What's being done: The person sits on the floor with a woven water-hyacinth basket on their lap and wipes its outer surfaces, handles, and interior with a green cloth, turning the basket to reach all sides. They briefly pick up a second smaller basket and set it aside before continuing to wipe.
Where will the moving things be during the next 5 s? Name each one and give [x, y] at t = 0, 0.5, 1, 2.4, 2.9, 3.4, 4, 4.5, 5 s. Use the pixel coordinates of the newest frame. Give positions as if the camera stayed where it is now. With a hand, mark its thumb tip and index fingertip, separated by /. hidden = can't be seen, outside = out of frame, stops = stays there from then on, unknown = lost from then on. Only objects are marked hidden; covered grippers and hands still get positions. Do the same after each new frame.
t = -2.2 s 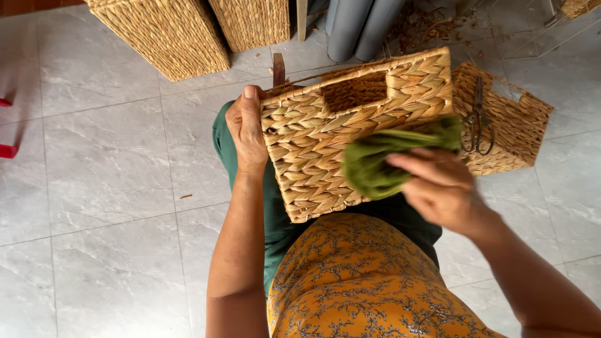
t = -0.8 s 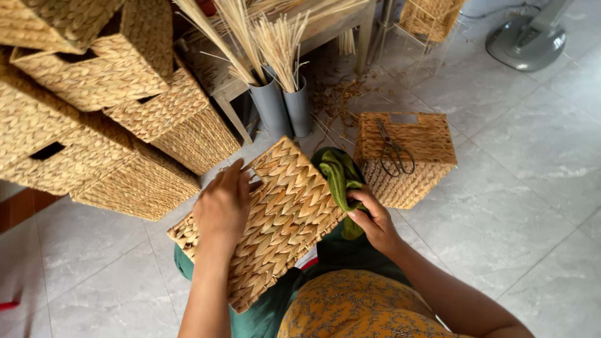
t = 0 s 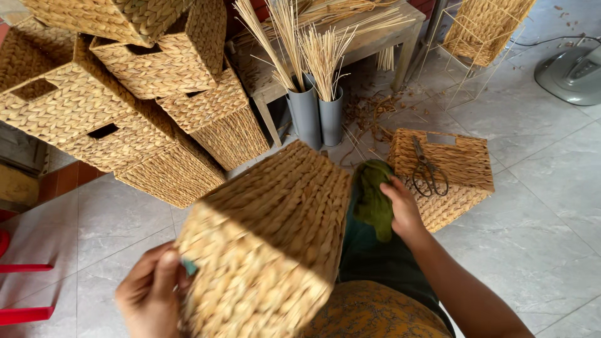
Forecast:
large rectangular woven basket: [263, 244] [267, 216] [260, 203] [262, 200] [258, 196] [271, 188] [256, 197] [267, 189] [260, 195]
green cloth: [374, 197] [346, 178] [322, 162] [294, 165] [293, 167] [213, 179] [302, 143] [219, 186] [299, 150]
left hand: [172, 255]/[179, 247] [177, 228]/[189, 217] [190, 203]/[187, 193] [195, 198]/[180, 189] [192, 166]/[198, 165] [187, 183]/[188, 170] [184, 182]/[189, 175] [185, 178]/[194, 171] [187, 179]/[191, 172]
right hand: [384, 185]/[379, 176] [365, 149]/[353, 154] [315, 149]/[315, 147] [304, 185]/[296, 178] [300, 186]/[296, 179] [214, 206]/[204, 198] [307, 160]/[297, 156] [233, 205]/[220, 206] [305, 164]/[297, 165]

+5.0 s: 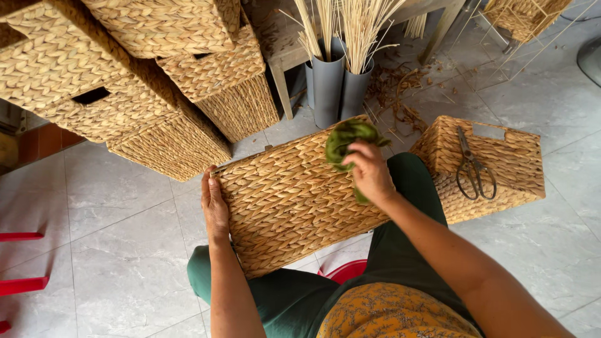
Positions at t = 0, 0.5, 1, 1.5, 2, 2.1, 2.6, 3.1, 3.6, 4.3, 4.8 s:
green cloth: [349, 143] [251, 200] [355, 166] [261, 224] [374, 188] [360, 193] [295, 201] [353, 152] [274, 159] [294, 160] [327, 155]
right hand: [355, 160]/[346, 162] [271, 234]/[253, 238] [370, 188]/[359, 188] [276, 265]/[260, 267] [381, 215]/[374, 208] [356, 225]/[349, 215] [294, 227]/[275, 223] [349, 161]/[339, 152] [282, 164]/[267, 167] [281, 181]/[267, 182] [342, 174]/[326, 172]

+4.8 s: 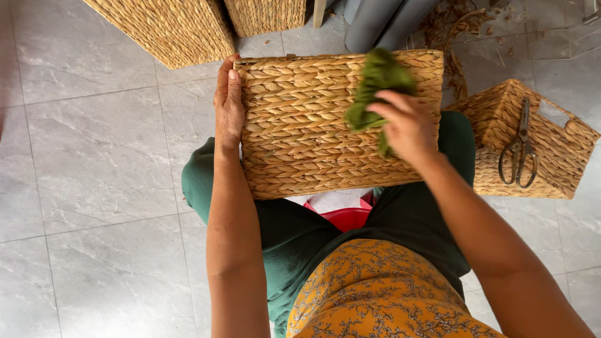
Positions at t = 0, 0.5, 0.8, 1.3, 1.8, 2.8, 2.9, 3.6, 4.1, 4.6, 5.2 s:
green cloth: [378, 89] [336, 114] [299, 143] [409, 142] [298, 165] [316, 155] [336, 152] [295, 106] [430, 95] [292, 80] [422, 94]
right hand: [387, 119]/[372, 111] [322, 148]/[310, 146] [310, 182]/[284, 175] [402, 179]/[384, 171] [303, 210]/[278, 206] [318, 184]/[296, 179] [343, 171]/[325, 168] [293, 142]/[269, 127] [444, 92]/[436, 77] [273, 117]/[257, 108] [441, 106]/[430, 95]

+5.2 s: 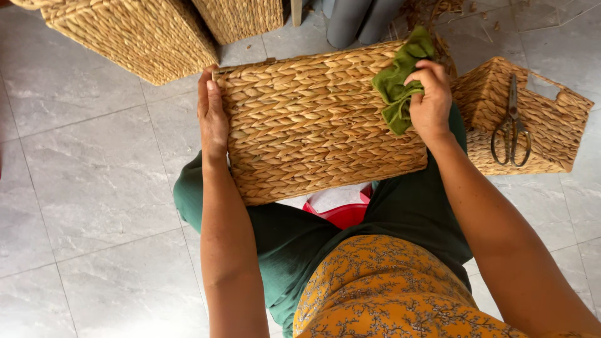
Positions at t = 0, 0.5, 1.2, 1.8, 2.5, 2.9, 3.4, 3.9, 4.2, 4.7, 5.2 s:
green cloth: [402, 80] [255, 144] [385, 124] [310, 162] [360, 119] [319, 126] [334, 123] [296, 102] [264, 105] [364, 93] [284, 163]
right hand: [422, 90]/[409, 80] [266, 186]/[252, 184] [389, 156]/[372, 154] [331, 196]/[317, 191] [366, 142]/[357, 113] [314, 152]/[302, 141] [351, 124]/[342, 117] [291, 125]/[285, 117] [279, 115]/[267, 113] [374, 115]/[364, 109] [298, 196]/[286, 199]

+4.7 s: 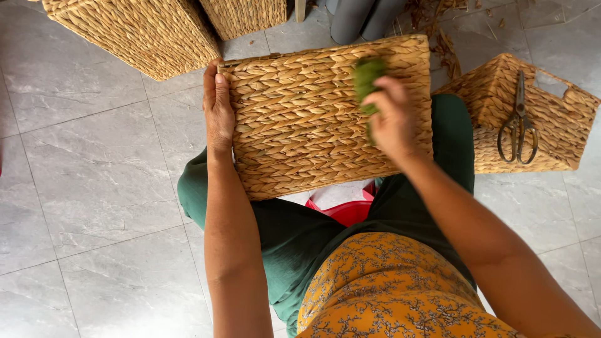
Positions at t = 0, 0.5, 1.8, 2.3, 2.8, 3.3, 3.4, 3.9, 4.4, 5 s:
large rectangular woven basket: [329, 116] [333, 114] [332, 116] [335, 128] [381, 133] [398, 181] [403, 185] [398, 193] [397, 153] [418, 148]
green cloth: [370, 86] [289, 156] [361, 124] [437, 119] [478, 176] [495, 212] [495, 216] [503, 224] [523, 198] [559, 149]
left hand: [219, 73]/[218, 57] [220, 77]/[219, 60] [220, 78]/[220, 62] [213, 101]/[214, 77] [204, 297]/[206, 226] [223, 241]/[251, 196] [227, 243]/[268, 222] [260, 183]/[246, 151] [244, 213]/[251, 181] [268, 206]/[264, 176]
right hand: [379, 109]/[370, 102] [302, 190]/[290, 193] [379, 129]/[374, 126] [456, 81]/[452, 75] [512, 125]/[497, 112] [504, 153]/[495, 145] [505, 154]/[498, 145] [513, 171]/[509, 150] [501, 134]/[493, 125] outside/[597, 148]

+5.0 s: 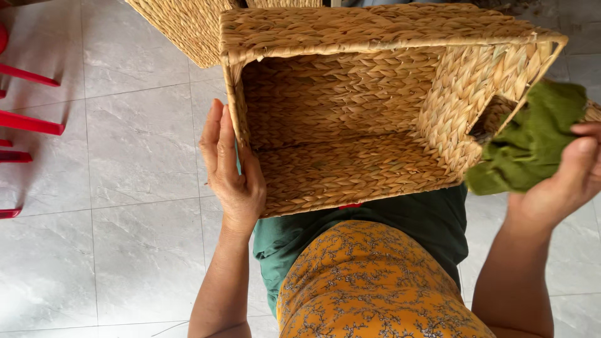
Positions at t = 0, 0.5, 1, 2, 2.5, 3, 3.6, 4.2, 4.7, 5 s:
large rectangular woven basket: [371, 113] [393, 99] stops
green cloth: [528, 141] [287, 151] [405, 136] [401, 131] [301, 146] [407, 135] [310, 158] [389, 143] [307, 158] [407, 140]
left hand: [236, 150]/[227, 112] [249, 159]/[241, 119] [253, 156]/[244, 108] [262, 144]/[255, 95] [259, 143]/[254, 99] [263, 143]/[256, 98] [260, 143]/[254, 98] [262, 141]/[254, 94] [260, 143]/[251, 98] [265, 142]/[256, 96]
right hand: [571, 146]/[564, 141] [305, 171]/[291, 165] [415, 139]/[408, 133] [405, 140]/[405, 134] [293, 173]/[288, 163] [407, 136]/[406, 124] [290, 174]/[278, 157] [392, 142]/[387, 136] [309, 182]/[298, 169] [411, 144]/[407, 136]

